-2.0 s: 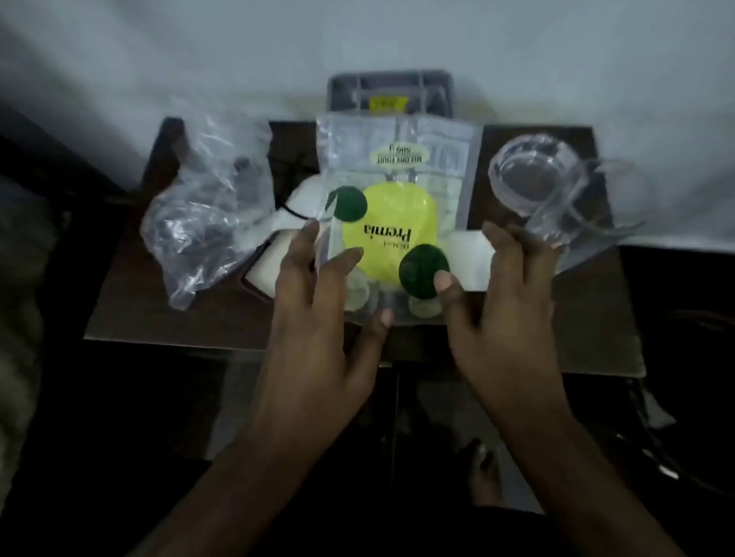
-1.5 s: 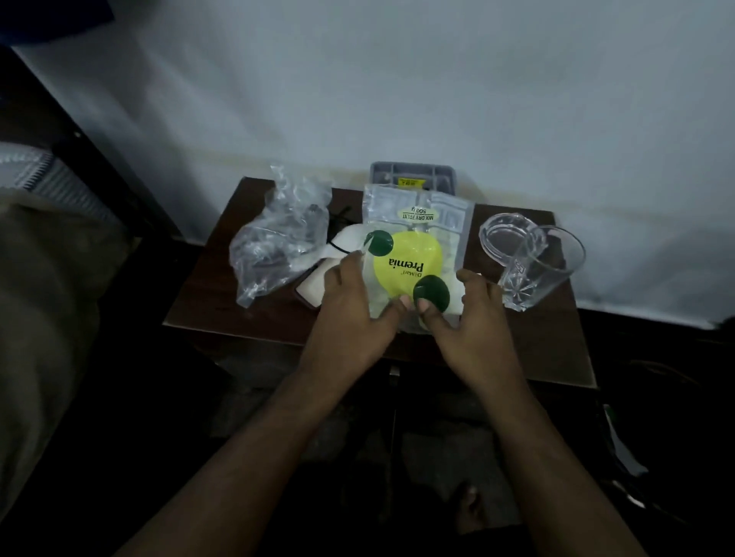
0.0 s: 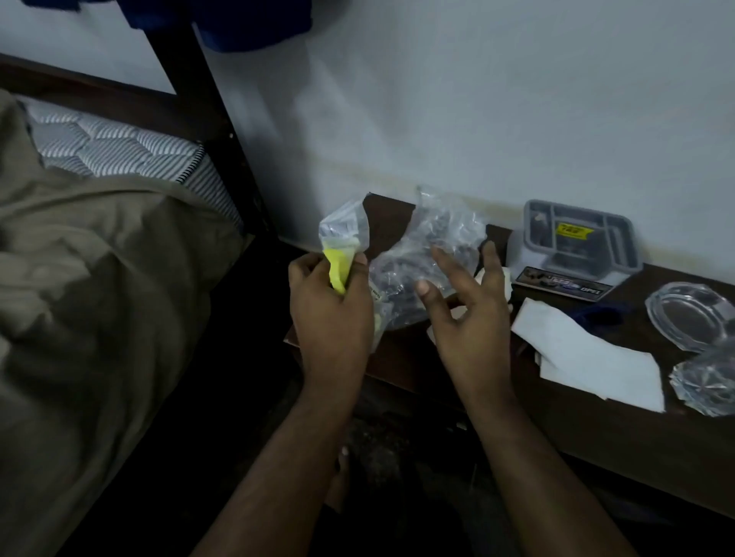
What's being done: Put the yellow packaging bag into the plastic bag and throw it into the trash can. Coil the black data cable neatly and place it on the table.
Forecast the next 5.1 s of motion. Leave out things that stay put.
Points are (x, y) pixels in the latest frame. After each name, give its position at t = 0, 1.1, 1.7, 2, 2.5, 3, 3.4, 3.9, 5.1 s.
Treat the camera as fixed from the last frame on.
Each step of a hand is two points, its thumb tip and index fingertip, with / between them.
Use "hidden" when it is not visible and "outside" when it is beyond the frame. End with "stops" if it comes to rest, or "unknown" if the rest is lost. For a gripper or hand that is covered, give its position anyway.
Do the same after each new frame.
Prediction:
yellow and green packaging bag: (345, 264) (611, 399) outside outside outside outside outside outside outside
crumpled clear plastic bag: (423, 258) (652, 451) outside outside outside outside stops
black data cable: (483, 276) (483, 276) (483, 276) (483, 276) (483, 276) (483, 276) (483, 276) (483, 276) (448, 262)
left hand: (360, 254)/(362, 270) (662, 405)/(696, 411) outside outside outside outside outside outside (452, 295)/(437, 289)
right hand: (419, 282)/(432, 245) outside outside outside outside outside outside outside (470, 286)/(465, 271)

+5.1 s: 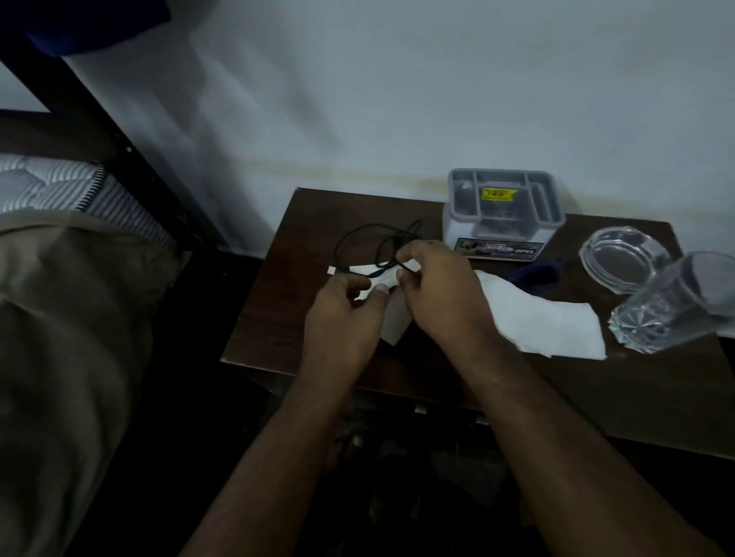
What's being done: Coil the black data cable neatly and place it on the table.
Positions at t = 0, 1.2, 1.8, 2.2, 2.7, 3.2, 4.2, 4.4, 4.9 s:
black data cable: (377, 248) (317, 207) outside outside outside outside outside outside outside
left hand: (381, 282)/(369, 278) (295, 235)/(296, 217) outside/(338, 536) outside outside outside outside outside outside
right hand: (402, 269)/(396, 254) (365, 231)/(383, 190) outside outside outside outside outside outside outside

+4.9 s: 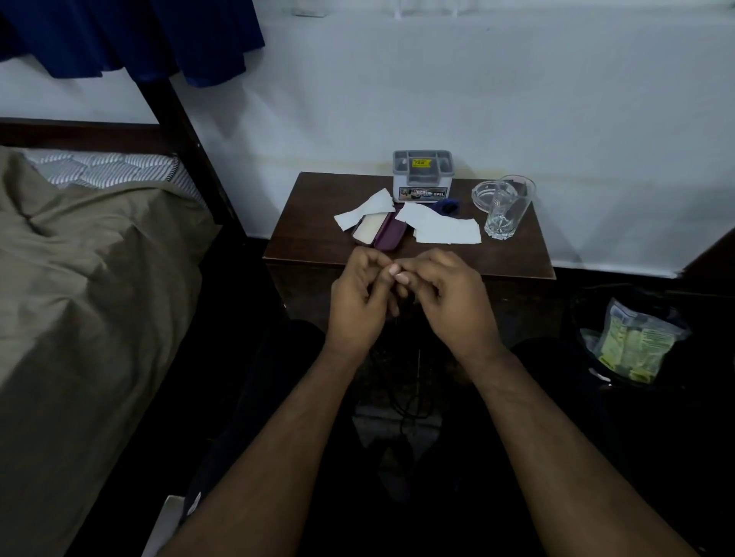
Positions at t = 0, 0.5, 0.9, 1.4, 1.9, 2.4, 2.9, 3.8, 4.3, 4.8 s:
black data cable: (402, 322) (387, 308) (393, 316) (392, 283) (374, 276) (364, 276) (368, 271) (364, 268) (374, 286) (351, 265)
left hand: (393, 266)/(391, 270) (375, 254)/(385, 243) (382, 259)/(396, 249) (392, 257)/(373, 268) (340, 231)/(352, 255) (339, 227)/(366, 254) (360, 241)/(378, 260) (355, 235)/(361, 236) (380, 250)/(395, 262) (325, 222)/(358, 225)
right hand: (402, 273)/(395, 263) (384, 275)/(374, 291) (388, 268)/(386, 304) (405, 274)/(401, 280) (385, 299)/(384, 318) (385, 303)/(406, 307) (379, 267)/(361, 263) (380, 268)/(368, 282) (387, 281)/(399, 300) (363, 282)/(371, 312)

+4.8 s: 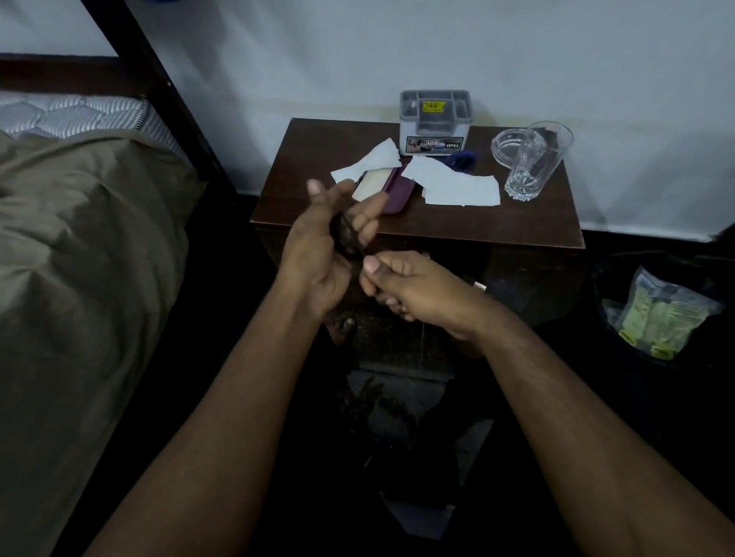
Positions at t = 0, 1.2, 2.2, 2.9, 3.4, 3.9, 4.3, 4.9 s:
black data cable: (347, 237) (387, 249) (377, 227) (379, 223) (382, 219) (365, 211) (370, 213) (355, 233)
left hand: (315, 183)/(357, 187) (389, 229)/(385, 220) (347, 189)/(409, 201) (372, 206)/(379, 193) (370, 206)/(381, 193) (309, 175)/(377, 181) (320, 174)/(380, 177) (361, 205)/(366, 186)
right hand: (361, 259)/(370, 295) (391, 246)/(406, 266) (377, 234)/(383, 215) (398, 213)/(400, 215) (377, 222)/(384, 218) (385, 211)/(385, 201) (391, 208)/(394, 196) (365, 233)/(358, 222)

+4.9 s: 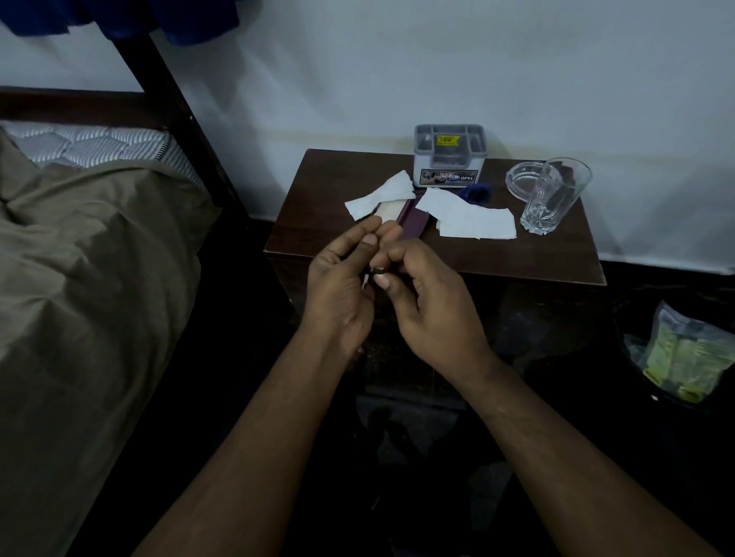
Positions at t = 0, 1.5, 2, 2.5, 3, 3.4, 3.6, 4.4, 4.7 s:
black data cable: (373, 273) (404, 273) (412, 275) (407, 266) (408, 268) (398, 265) (397, 270) (407, 264) (401, 271)
left hand: (379, 243)/(385, 224) (412, 276)/(418, 239) (411, 258)/(423, 256) (402, 264)/(399, 275) (406, 270)/(408, 243) (393, 265)/(392, 255) (403, 261)/(396, 256) (407, 273)/(403, 259) (409, 276)/(404, 263)
right hand: (384, 274)/(378, 264) (409, 242)/(409, 252) (414, 233)/(419, 242) (412, 231)/(421, 224) (413, 249)/(409, 235) (399, 262)/(401, 256) (409, 255)/(406, 272) (422, 247)/(405, 239) (413, 251)/(398, 245)

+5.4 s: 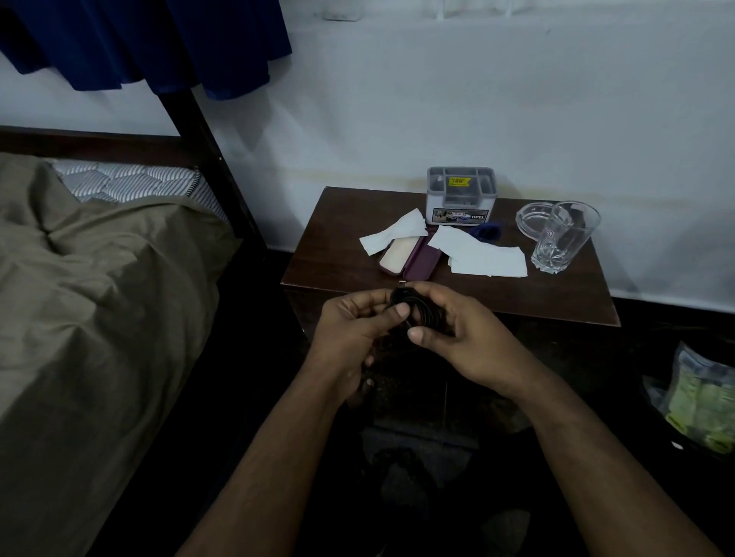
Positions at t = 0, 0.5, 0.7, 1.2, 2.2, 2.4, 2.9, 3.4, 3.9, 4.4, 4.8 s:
black data cable: (416, 315) (409, 310) (405, 311) (386, 312) (372, 271) (367, 259) (354, 218) (370, 197) stops
left hand: (404, 309)/(406, 301) (397, 304)/(400, 292) (397, 305)/(398, 290) (384, 305)/(381, 300) (367, 274)/(383, 274) (364, 256)/(372, 260) (351, 214)/(348, 208) (361, 209)/(369, 197) (352, 206)/(363, 194) (372, 206)/(377, 203) (394, 238)/(398, 230)
right hand: (411, 332)/(400, 289) (403, 314)/(397, 296) (399, 326)/(402, 305) (385, 330)/(384, 301) (377, 272)/(390, 251) (372, 251)/(384, 242) (367, 216)/(379, 193) (380, 201)/(374, 191) (377, 208)/(372, 200) (408, 209)/(401, 205) (428, 238)/(422, 231)

